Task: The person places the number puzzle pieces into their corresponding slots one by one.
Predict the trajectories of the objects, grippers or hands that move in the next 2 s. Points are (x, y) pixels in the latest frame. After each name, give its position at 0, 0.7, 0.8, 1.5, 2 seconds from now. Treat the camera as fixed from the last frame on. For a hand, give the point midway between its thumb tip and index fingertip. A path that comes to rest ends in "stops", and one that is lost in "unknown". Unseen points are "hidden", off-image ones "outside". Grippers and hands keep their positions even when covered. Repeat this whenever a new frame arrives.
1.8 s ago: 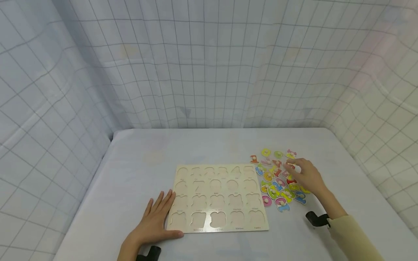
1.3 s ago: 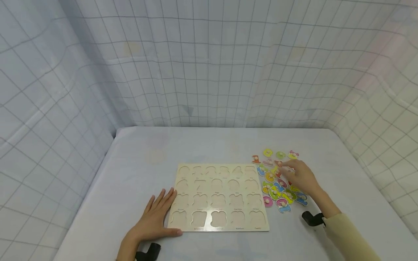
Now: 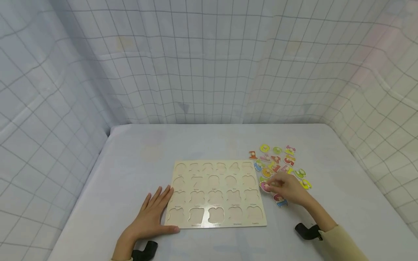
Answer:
pink number 0 puzzle piece: (266, 187) (198, 169) (190, 169) (180, 169) (180, 168)
right hand: (259, 187) (190, 170) (182, 169) (173, 169) (208, 152)

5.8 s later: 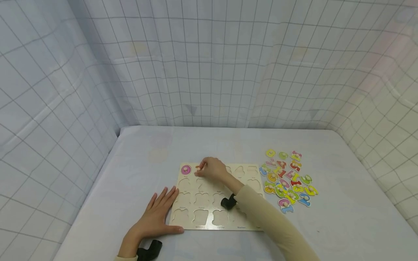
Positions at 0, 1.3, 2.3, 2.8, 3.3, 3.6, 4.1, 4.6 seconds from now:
blue number 2 puzzle piece: (304, 199) (306, 200) (309, 200) (277, 182) (233, 175) (221, 172) (213, 171) (212, 171)
right hand: (192, 171) (291, 192) (301, 199) (270, 184) (226, 176) (214, 172) (207, 171) (206, 172)

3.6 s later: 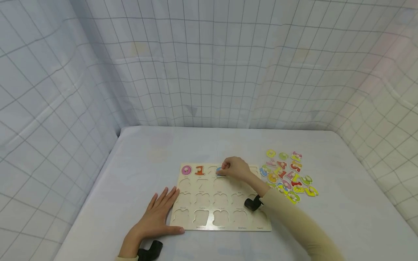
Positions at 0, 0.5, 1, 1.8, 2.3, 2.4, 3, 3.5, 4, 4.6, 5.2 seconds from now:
green number 3 puzzle piece: (307, 181) (307, 181) (307, 181) (307, 181) (307, 180) (307, 180) (307, 180) (306, 181) (307, 181) (290, 170) (243, 169)
right hand: (214, 172) (206, 170) (206, 171) (212, 169) (261, 161) (270, 162) (299, 177) (301, 181) (301, 181) (283, 171) (236, 168)

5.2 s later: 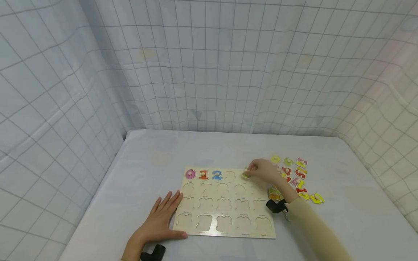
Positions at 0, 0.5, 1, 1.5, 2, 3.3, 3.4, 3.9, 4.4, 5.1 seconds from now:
green number 3 puzzle piece: (247, 174) (231, 175) stops
red number 4 puzzle piece: (287, 171) (287, 171) (287, 171) (287, 171) (287, 171) (286, 171) (285, 171) (287, 170) (274, 169) (245, 175)
right hand: (240, 173) (224, 175) (223, 176) (223, 177) (237, 169) (281, 170) (279, 171) (281, 172) (267, 169) (238, 176)

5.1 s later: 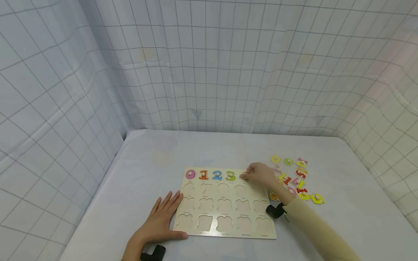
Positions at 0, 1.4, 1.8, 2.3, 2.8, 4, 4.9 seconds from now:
yellow number 5 puzzle piece: (317, 199) (317, 199) (317, 199) (317, 199) (317, 199) (320, 196) (259, 176)
right hand: (238, 176) (236, 177) (241, 178) (283, 184) (308, 197) (310, 197) (253, 176)

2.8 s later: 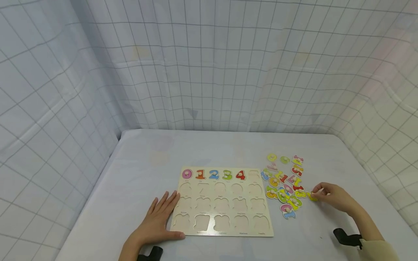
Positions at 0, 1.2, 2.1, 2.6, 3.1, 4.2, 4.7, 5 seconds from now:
yellow number 5 puzzle piece: (313, 196) (316, 193) (256, 174) stops
light green number 6 puzzle piece: (285, 159) (285, 159) (285, 159) (285, 159) (285, 159) (284, 160) (283, 160) (273, 156)
right hand: (304, 195) (307, 195) (250, 175) (246, 176) (246, 176) (279, 159) (277, 159) (267, 156)

